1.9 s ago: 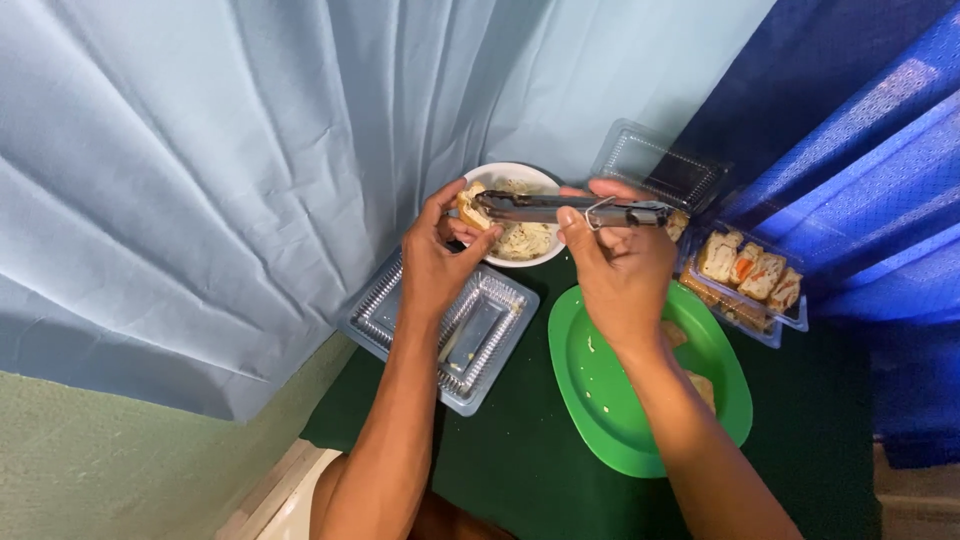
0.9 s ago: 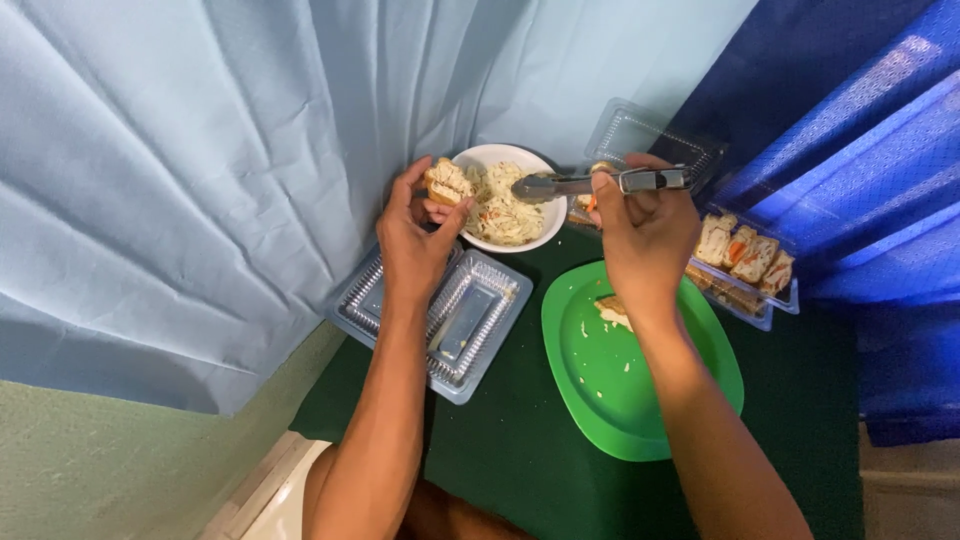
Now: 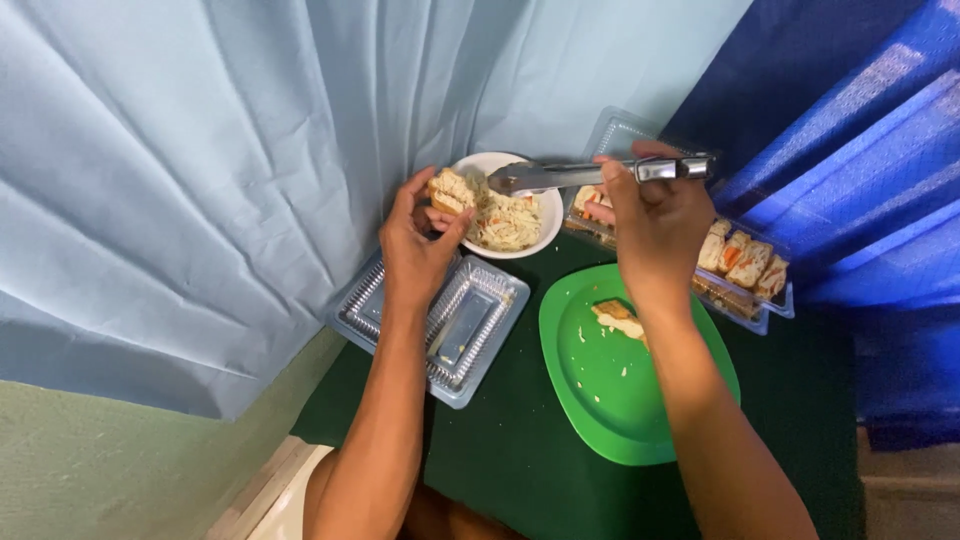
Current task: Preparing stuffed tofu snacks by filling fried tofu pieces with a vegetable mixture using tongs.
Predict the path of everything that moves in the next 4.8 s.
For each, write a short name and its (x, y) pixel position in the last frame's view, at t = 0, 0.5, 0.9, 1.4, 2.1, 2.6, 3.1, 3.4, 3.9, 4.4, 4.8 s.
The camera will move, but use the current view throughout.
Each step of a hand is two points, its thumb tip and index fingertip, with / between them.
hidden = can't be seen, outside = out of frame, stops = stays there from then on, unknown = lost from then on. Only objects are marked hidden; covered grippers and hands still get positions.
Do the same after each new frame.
metal tongs: (597, 174) (571, 177) (604, 179) (578, 200) (551, 186) (549, 189) (595, 203) (567, 203) (614, 187) (573, 197) (579, 196)
left hand: (476, 214)/(432, 172) (483, 215)/(436, 171) (479, 215)/(433, 171) (478, 214)/(432, 171) (476, 219)/(431, 173) (478, 222)/(433, 173) (474, 215)/(429, 173) (475, 216)/(431, 174) (485, 223)/(444, 177) (491, 232)/(455, 180) (493, 231)/(454, 179)
right hand: (614, 167)/(635, 151) (576, 177)/(605, 155) (609, 173)/(637, 153) (566, 201)/(588, 182) (559, 183)/(587, 165) (552, 189)/(578, 170) (584, 202)/(614, 189) (557, 204)/(585, 188) (629, 178)/(649, 169) (577, 188)/(604, 174) (591, 188)/(614, 175)

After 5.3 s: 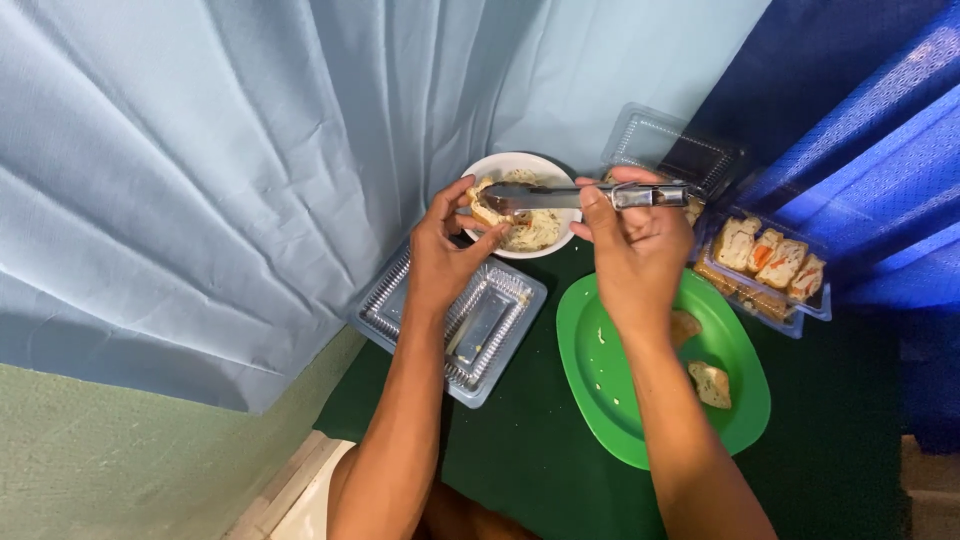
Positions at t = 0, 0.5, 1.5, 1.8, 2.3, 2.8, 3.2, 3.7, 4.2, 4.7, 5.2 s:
metal tongs: (582, 197) (594, 199) (602, 199) (593, 200) (639, 190) (624, 192) (618, 197) (571, 187) (585, 172) (578, 188) (575, 194)
left hand: (511, 231)/(474, 178) (511, 230)/(471, 178) (512, 229)/(473, 176) (514, 232)/(473, 177) (504, 217)/(462, 174) (504, 219)/(462, 175) (504, 218)/(461, 174) (502, 217)/(457, 174) stops
right hand: (589, 190)/(613, 175) (597, 191)/(626, 176) (604, 195)/(636, 173) (592, 197)/(621, 175) (636, 189)/(666, 175) (603, 193)/(633, 177) (607, 195)/(638, 181) (552, 195)/(574, 168) (586, 164)/(611, 153) (583, 177)/(588, 184) (560, 205)/(578, 181)

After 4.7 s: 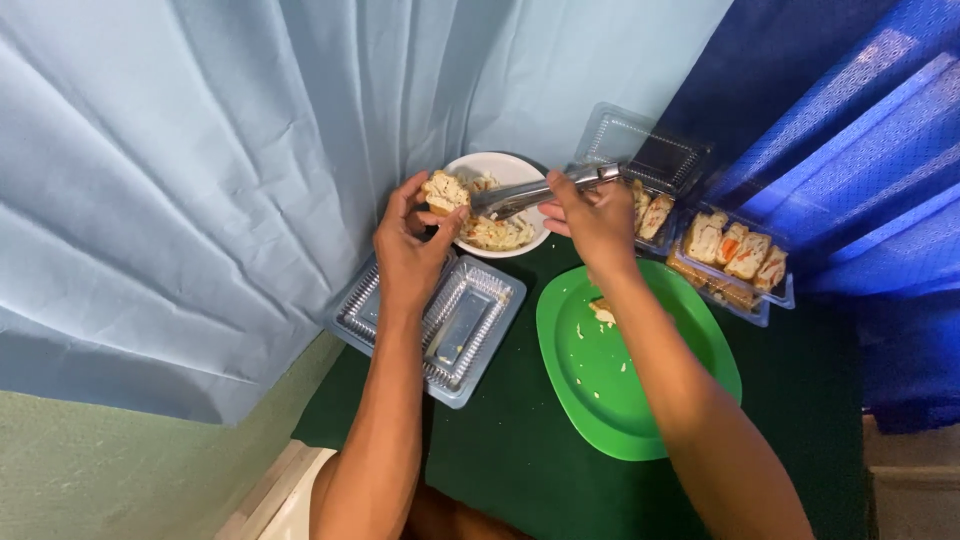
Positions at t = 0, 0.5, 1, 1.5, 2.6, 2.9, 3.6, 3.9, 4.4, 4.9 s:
metal tongs: (547, 187) (544, 193) (592, 169) (575, 178) (579, 174) (590, 169) (586, 146) (593, 146) (589, 164) (614, 159)
right hand: (552, 176)/(557, 184) (530, 205)/(546, 180) (586, 173)/(608, 159) (568, 184)/(588, 167) (575, 181)/(594, 165) (592, 170)/(608, 157) (606, 129)/(618, 121) (613, 130)/(626, 122) (593, 162)/(618, 149) (617, 158)/(638, 147)

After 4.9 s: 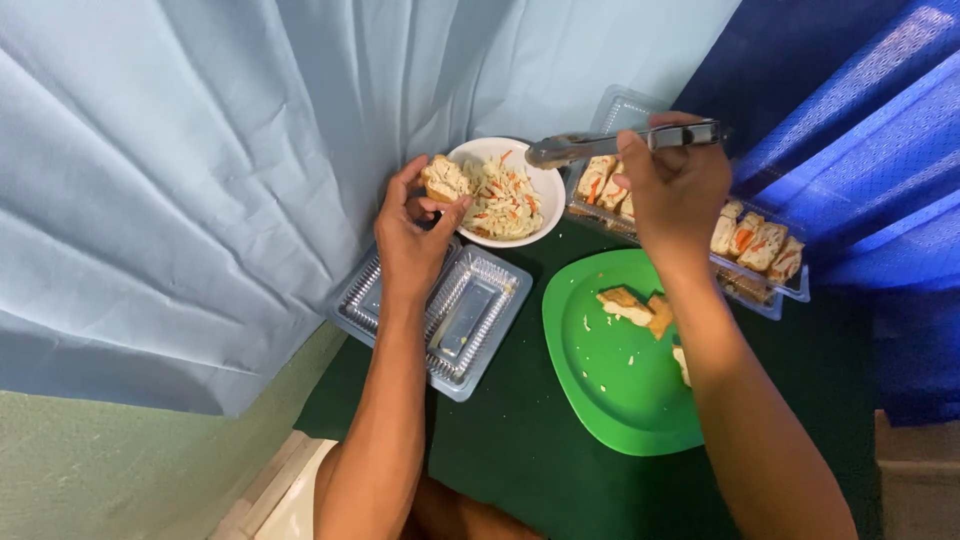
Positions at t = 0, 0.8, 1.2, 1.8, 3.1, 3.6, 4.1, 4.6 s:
metal tongs: (622, 143) (572, 139) (585, 138) (589, 136) (582, 132) (558, 137) (547, 159) (543, 165)
right hand: (626, 142)/(648, 130) (573, 129)/(592, 130) (596, 129)/(615, 126) (592, 126)/(617, 130) (587, 133)/(609, 117) (577, 127)/(599, 113) (560, 150)/(577, 143) (569, 156)/(584, 152)

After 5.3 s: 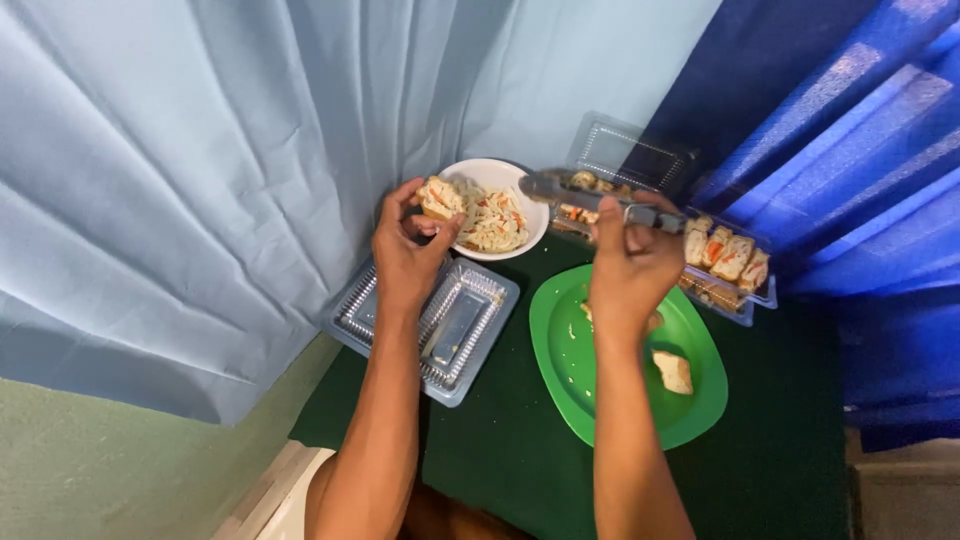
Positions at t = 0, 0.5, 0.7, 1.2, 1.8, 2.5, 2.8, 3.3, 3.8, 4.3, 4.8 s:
metal tongs: (600, 204) (573, 226) (566, 227) (587, 219) (562, 222) (551, 230) (552, 219) (557, 222) (553, 229) stops
left hand: (465, 221)/(422, 183) (466, 220)/(424, 182) (466, 220)/(423, 180) (461, 228)/(427, 181) (468, 236)/(438, 183) (476, 238)/(450, 188) (471, 235)/(427, 177) (462, 221)/(433, 188) (442, 224)/(430, 191) (450, 227)/(448, 181) (451, 230)/(445, 187)
right hand: (610, 202)/(638, 196) (565, 231)/(595, 218) (555, 228)/(579, 220) (603, 234)/(623, 228) (591, 230)/(608, 224) (574, 228)/(587, 227) (590, 224)/(599, 223) (594, 230)/(606, 228) (572, 232)/(594, 226) (559, 237)/(583, 230) (570, 235)/(598, 227)

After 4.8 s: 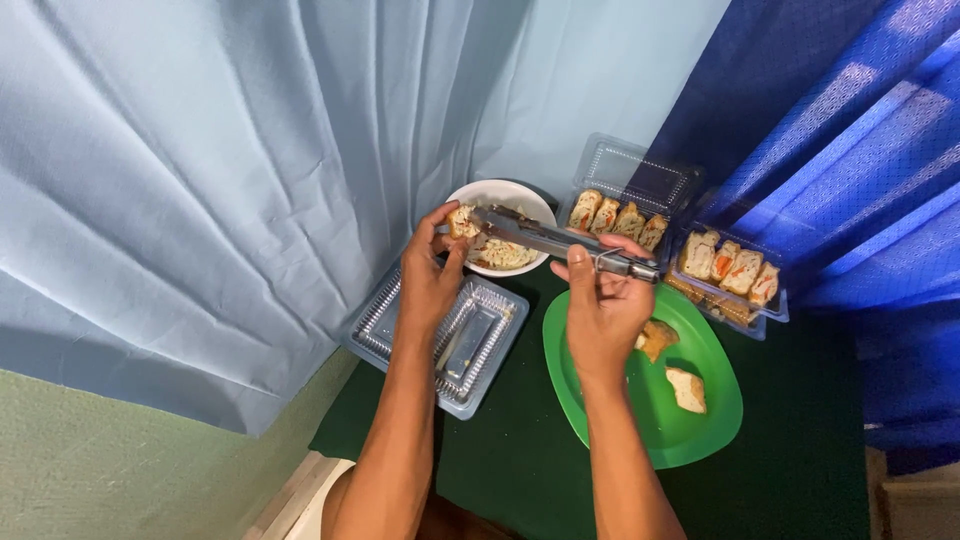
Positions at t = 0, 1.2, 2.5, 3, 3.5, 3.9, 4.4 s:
metal tongs: (564, 245) (606, 241) (578, 243) (595, 238) (574, 237) (585, 241) (582, 242)
stuffed fried tofu piece: (462, 222) (441, 220) (456, 226) stops
left hand: (465, 245)/(460, 206) (436, 236)/(431, 195) (445, 240)/(446, 201) stops
right hand: (579, 249)/(606, 241) (624, 251)/(641, 247) (580, 246)/(608, 239) (625, 251)/(641, 244) (606, 246)/(627, 240) stops

